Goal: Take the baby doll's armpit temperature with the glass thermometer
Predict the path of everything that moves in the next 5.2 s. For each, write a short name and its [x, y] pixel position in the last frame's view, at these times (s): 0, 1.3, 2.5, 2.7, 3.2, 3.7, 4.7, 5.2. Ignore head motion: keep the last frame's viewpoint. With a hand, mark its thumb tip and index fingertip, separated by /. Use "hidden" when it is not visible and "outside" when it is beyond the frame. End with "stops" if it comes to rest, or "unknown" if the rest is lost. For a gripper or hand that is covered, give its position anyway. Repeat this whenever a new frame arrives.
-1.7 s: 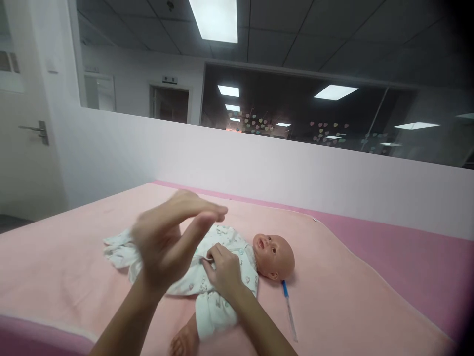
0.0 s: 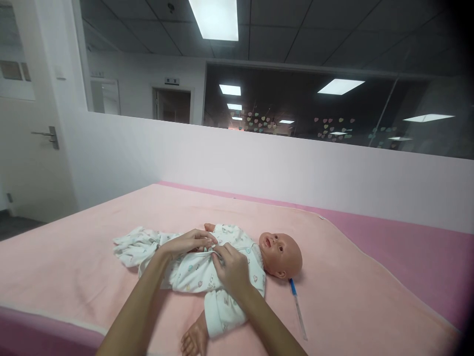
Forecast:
glass thermometer with blue end: [298, 309] [298, 309] [298, 309] [298, 309] [298, 309] [303, 293] [236, 217] [238, 217]
left hand: [213, 245]/[217, 246] [211, 254]/[214, 253] [214, 247]/[218, 244] [215, 239]/[217, 238] [215, 223]/[218, 220] [234, 230]/[238, 227] [217, 216]/[219, 207] [220, 218]/[222, 211]

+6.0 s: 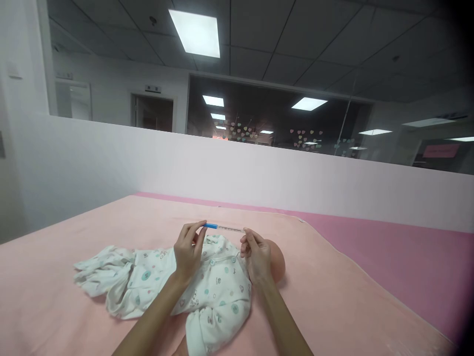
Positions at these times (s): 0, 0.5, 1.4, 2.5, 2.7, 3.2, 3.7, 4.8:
glass thermometer with blue end: [224, 227] [228, 229] [229, 229] [263, 199] [269, 194] [253, 196] [265, 292] [280, 314]
left hand: [204, 230]/[206, 222] [208, 234]/[211, 227] [209, 233]/[211, 226] [220, 246]/[222, 245] [222, 251]/[221, 255] [222, 250]/[223, 255] [237, 258]/[234, 258] [227, 250]/[228, 256]

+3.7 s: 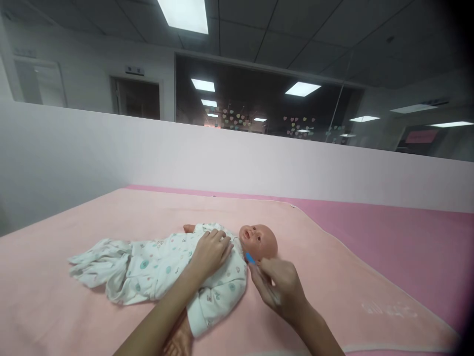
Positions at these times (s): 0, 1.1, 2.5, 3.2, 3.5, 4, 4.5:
glass thermometer with blue end: [258, 272] [273, 291] stops
left hand: [232, 244]/[229, 244] [222, 237]/[224, 243] [223, 240]/[229, 235] [220, 243]/[225, 235] [218, 240]/[222, 230] [208, 250]/[215, 242] [200, 248]/[210, 250]
right hand: [252, 268]/[262, 285] [226, 245]/[219, 243] [230, 241]/[223, 239] [227, 244]/[220, 244] [230, 243]/[222, 240] [218, 252]/[211, 248] [210, 254]/[210, 251]

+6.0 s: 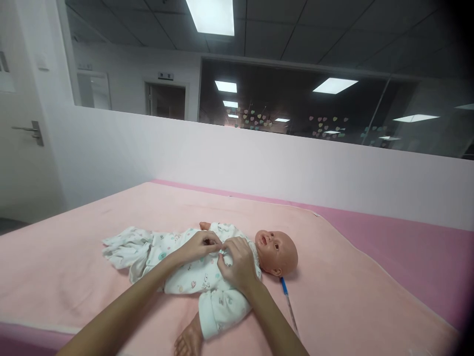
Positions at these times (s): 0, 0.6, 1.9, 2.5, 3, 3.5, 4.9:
left hand: [223, 246]/[222, 251] [221, 240]/[223, 246] [207, 244]/[211, 243] [208, 242]/[212, 240] [239, 240]/[239, 242] [232, 247]/[233, 245] [220, 228]/[222, 225]
right hand: [223, 254]/[223, 252] [226, 247]/[223, 248] [207, 252]/[205, 255] [212, 251]/[207, 254] [289, 303]/[291, 310] unknown

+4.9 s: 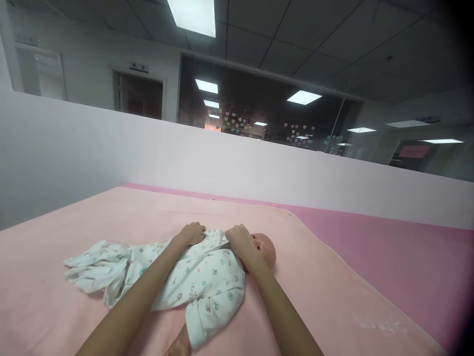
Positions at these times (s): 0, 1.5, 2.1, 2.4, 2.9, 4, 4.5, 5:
right hand: [235, 239]/[231, 244] [256, 229]/[251, 237] [257, 232]/[250, 234] [258, 232]/[251, 233] [258, 233]/[254, 221] [258, 234]/[253, 224] [258, 234]/[254, 225] [259, 234]/[253, 233]

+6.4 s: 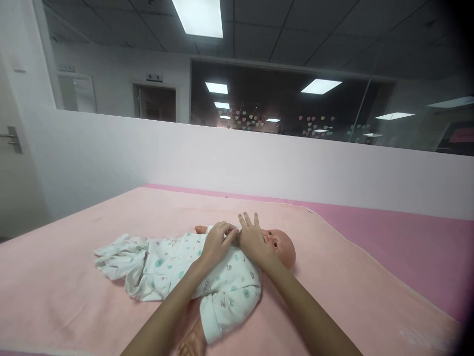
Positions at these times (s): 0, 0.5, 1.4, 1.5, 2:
glass thermometer with blue end: hidden [256, 238] [302, 306] [299, 303] hidden
left hand: [237, 228]/[239, 234] [240, 238]/[241, 244] [249, 247]/[253, 249] [248, 245]/[252, 247] [244, 238]/[248, 238]
right hand: [238, 237]/[236, 232] [269, 231]/[267, 239] [323, 330]/[317, 327] [318, 324]/[317, 331] [249, 248]/[244, 247]

